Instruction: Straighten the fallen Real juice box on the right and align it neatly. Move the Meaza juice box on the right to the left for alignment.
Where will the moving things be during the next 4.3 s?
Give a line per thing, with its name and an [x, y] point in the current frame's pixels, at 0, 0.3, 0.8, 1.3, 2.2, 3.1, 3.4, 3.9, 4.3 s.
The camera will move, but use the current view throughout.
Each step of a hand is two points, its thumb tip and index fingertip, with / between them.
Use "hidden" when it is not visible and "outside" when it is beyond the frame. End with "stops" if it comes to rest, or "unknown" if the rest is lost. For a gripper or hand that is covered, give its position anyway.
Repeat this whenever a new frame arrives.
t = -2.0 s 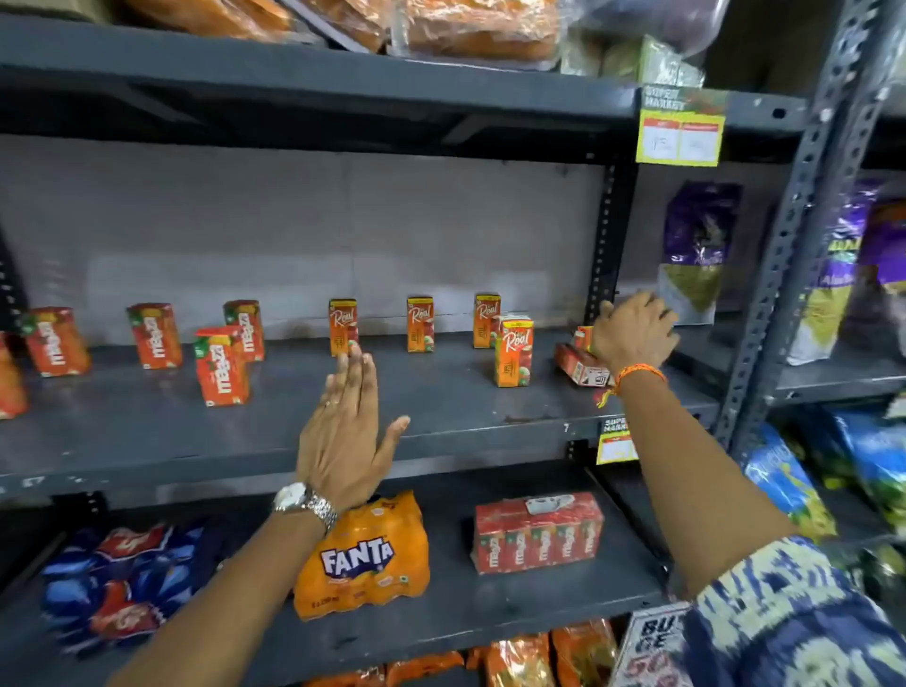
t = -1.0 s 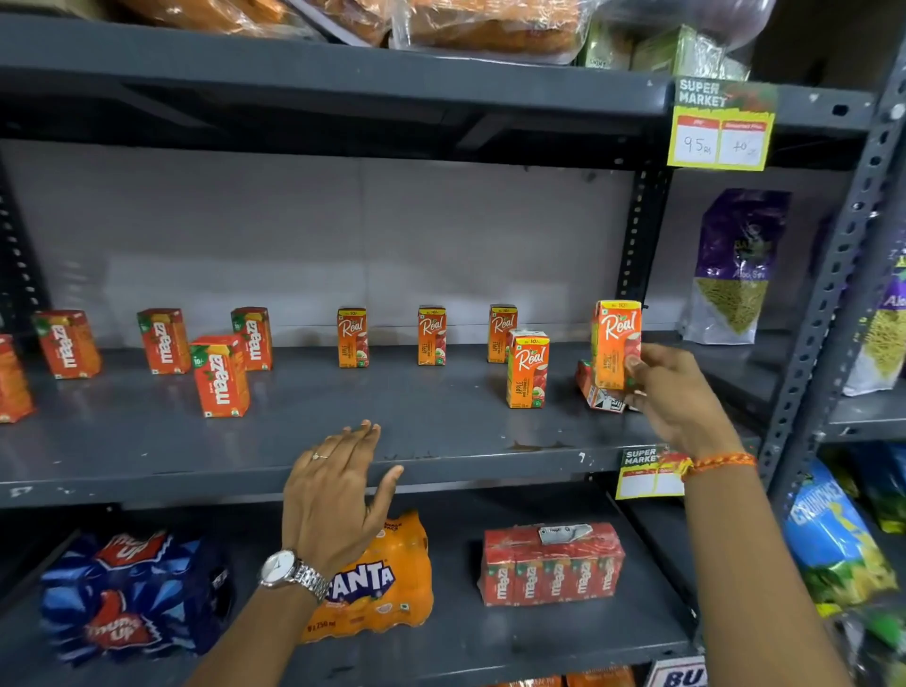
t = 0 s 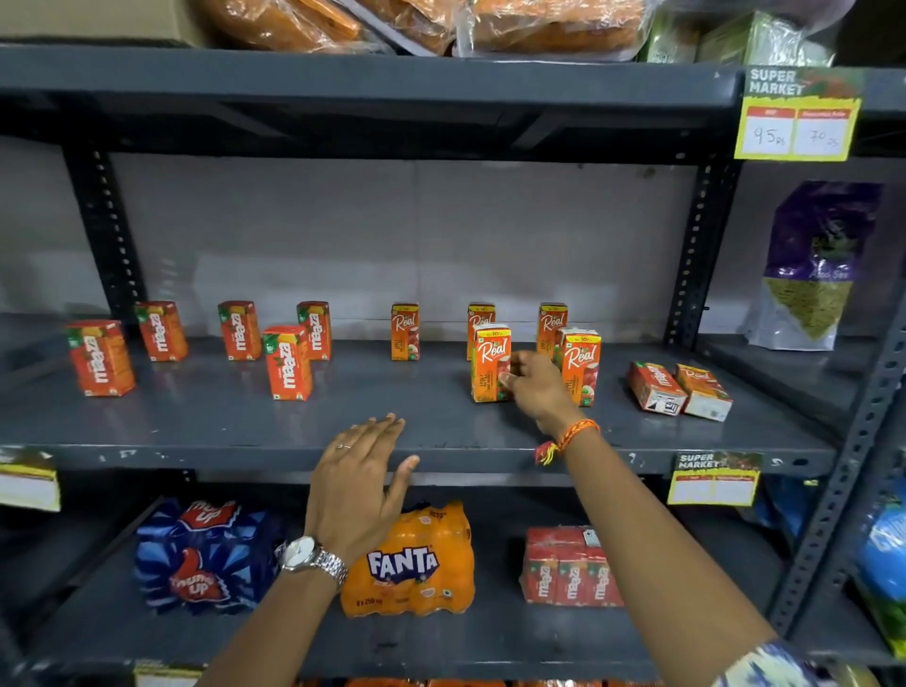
red Maaza juice box: [655, 387] [655, 387] [639, 380] [634, 376] [649, 362] [301, 333] [177, 361] [179, 362] [157, 363]
left hand: [411, 455]/[396, 428] [409, 457]/[394, 429] [409, 452]/[393, 426] [409, 453]/[394, 426] [411, 460]/[395, 429] [175, 452]/[173, 426] [97, 448]/[106, 427] [90, 447]/[100, 427] [136, 452]/[132, 428]
right hand: [499, 376]/[498, 365] [494, 379]/[495, 367] [666, 359]/[672, 375] [625, 384]/[669, 374] [640, 396]/[646, 381] [297, 374]/[311, 349] [188, 396]/[205, 369] [191, 390]/[218, 365] [258, 338]/[250, 311]

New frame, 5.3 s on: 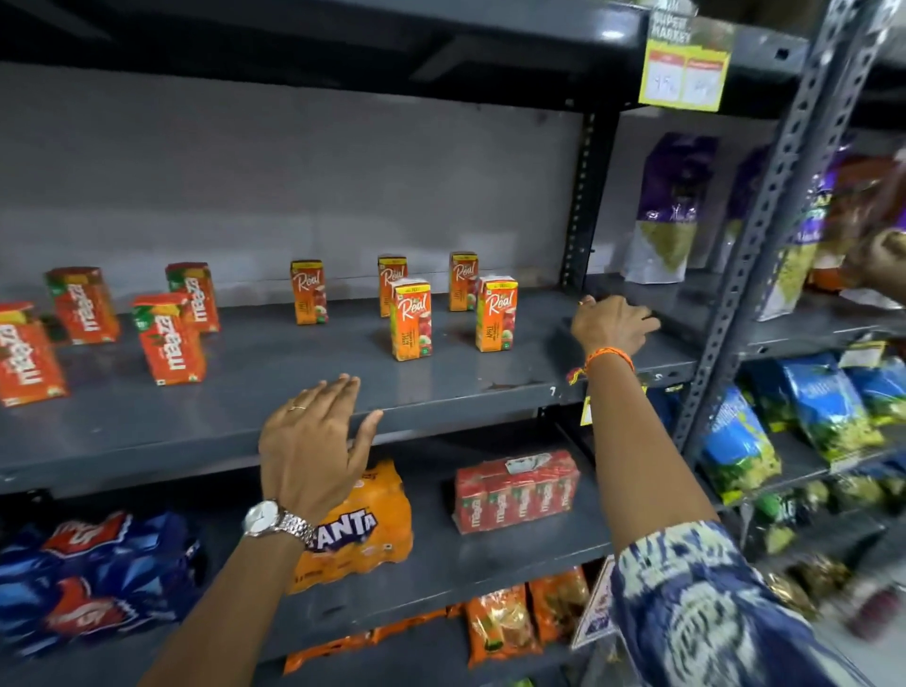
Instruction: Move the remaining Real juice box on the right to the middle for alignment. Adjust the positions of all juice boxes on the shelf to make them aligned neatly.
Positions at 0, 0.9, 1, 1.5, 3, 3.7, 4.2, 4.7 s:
orange Real juice box: hidden [590, 287] [585, 284] [387, 280] [306, 326] stops
left hand: [372, 414]/[346, 390] [374, 414]/[347, 392] [377, 415]/[350, 391] [272, 437]/[249, 405] [324, 358]/[304, 348] [326, 391]/[295, 378] [326, 410]/[289, 393] [328, 409]/[292, 390]
right hand: [590, 299]/[616, 316] [582, 318]/[572, 312] [579, 315]/[568, 304] [390, 320]/[391, 297] [391, 345]/[413, 313] [406, 348]/[425, 313] [491, 334]/[507, 303] [486, 334]/[491, 310]

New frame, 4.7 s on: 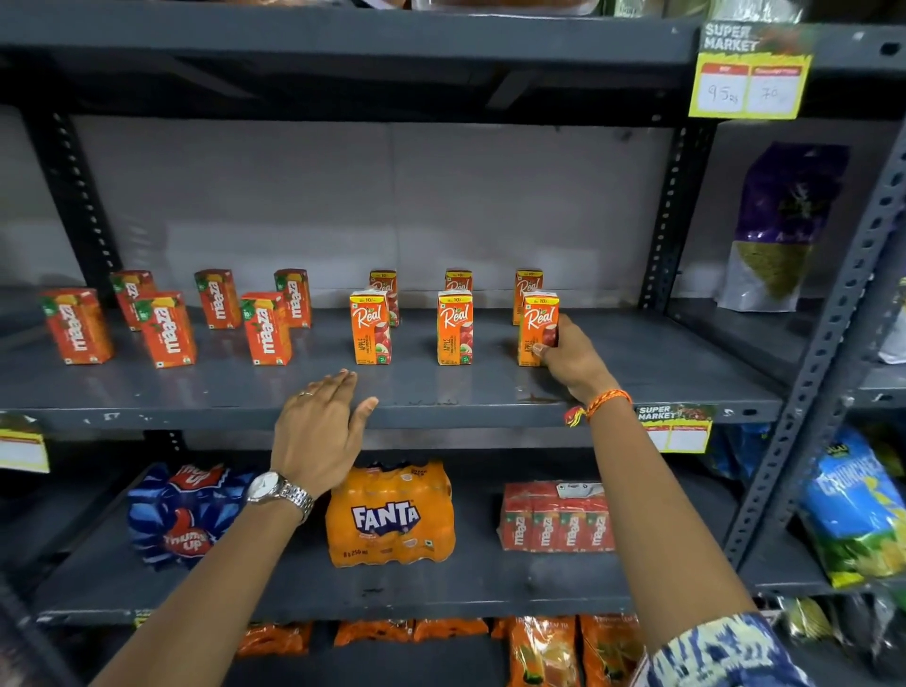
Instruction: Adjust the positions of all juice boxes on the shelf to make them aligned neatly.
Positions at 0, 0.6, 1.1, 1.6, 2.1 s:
left hand: [370, 398]/[348, 379] [158, 377]/[138, 347] [173, 359]/[174, 349] stops
right hand: [531, 347]/[541, 324] [349, 337]/[364, 262] [249, 347]/[276, 327] [250, 349]/[277, 325] [251, 352]/[289, 314]

